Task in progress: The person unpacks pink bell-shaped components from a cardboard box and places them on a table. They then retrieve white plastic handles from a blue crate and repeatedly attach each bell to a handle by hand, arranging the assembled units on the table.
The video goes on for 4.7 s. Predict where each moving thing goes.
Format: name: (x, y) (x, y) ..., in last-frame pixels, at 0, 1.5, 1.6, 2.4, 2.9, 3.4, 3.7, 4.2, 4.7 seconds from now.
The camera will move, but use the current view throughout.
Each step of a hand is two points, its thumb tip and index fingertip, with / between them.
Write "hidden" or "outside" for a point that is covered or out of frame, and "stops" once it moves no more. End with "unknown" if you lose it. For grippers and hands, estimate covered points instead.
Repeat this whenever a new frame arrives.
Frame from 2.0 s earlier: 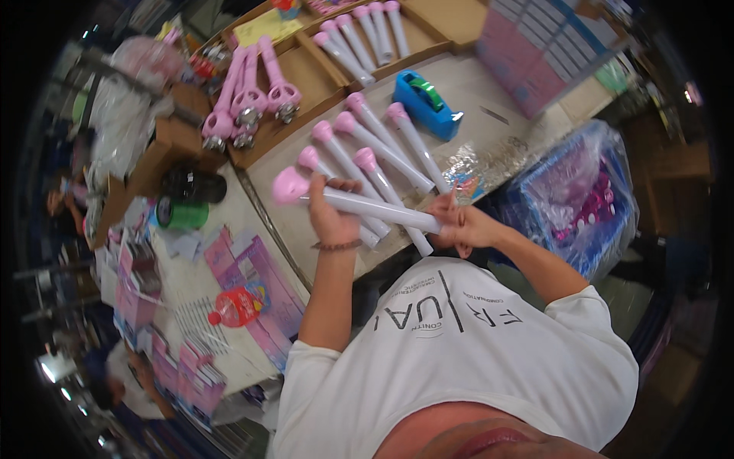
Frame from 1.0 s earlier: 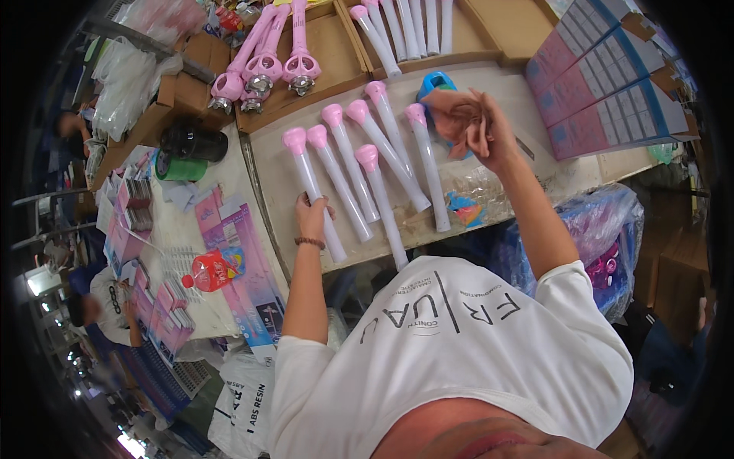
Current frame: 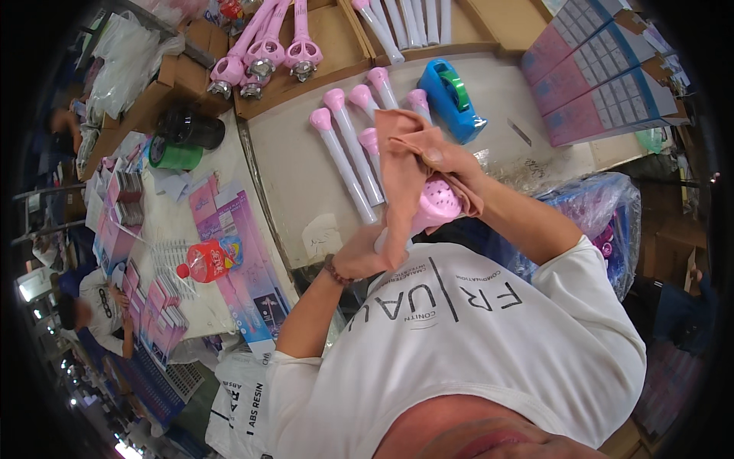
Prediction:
white wand with pink cap: (415, 220) (417, 143) (412, 141) (371, 131) (303, 197) (326, 176) (340, 176) (391, 22) (391, 22)
white wand with pink cap: (344, 166) (344, 166) (344, 166) (344, 166) (344, 166) (344, 166) (344, 166) (343, 165) (352, 184)
orange-brown wiping cloth: (405, 170) (463, 73) (464, 72) (392, 165) (404, 208) (435, 150) (433, 207) (454, 69) (413, 107)
left hand: (403, 251)/(402, 232) (407, 206)/(396, 204) (399, 198)/(386, 196) (396, 216)/(379, 181) (237, 157)/(258, 160) (242, 157)/(261, 161) (293, 142)/(305, 145) (363, 185)/(342, 180) (355, 218)/(351, 214)
right hand: (422, 153)/(385, 148) (431, 59)/(426, 67) (426, 63)/(424, 69) (379, 197)/(373, 147) (402, 214)/(386, 188) (451, 128)/(443, 128) (421, 191)/(412, 173) (444, 54)/(447, 43) (402, 117)/(396, 103)

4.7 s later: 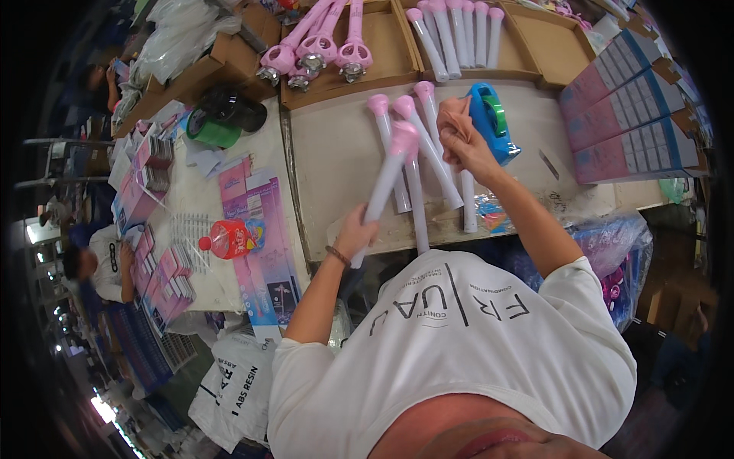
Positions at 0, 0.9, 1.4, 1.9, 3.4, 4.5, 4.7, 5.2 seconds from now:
white wand with pink cap: (384, 189) (400, 227) (420, 232) (424, 180) (353, 206) (481, 86) (477, 38) (477, 38)
white wand with pink cap: (388, 143) (388, 143) (388, 143) (388, 143) (388, 143) (388, 143) (376, 157) (379, 153)
orange-brown wiping cloth: (455, 126) (425, 193) (404, 179) (424, 130) (449, 228) (507, 134) (525, 61) (453, 158)
left hand: (382, 222)/(378, 218) (377, 242)/(373, 239) (411, 264)/(408, 256) (418, 233)/(410, 230) (268, 187)/(287, 182) (398, 193)/(377, 182) (403, 211)/(382, 205) (395, 190)/(380, 190)
right hand: (444, 134)/(440, 119) (446, 165)/(429, 155) (440, 163)/(426, 114) (486, 96)/(458, 117) (440, 215)/(428, 193) (505, 104)/(503, 107) (508, 78)/(506, 82) (458, 142)/(450, 140)

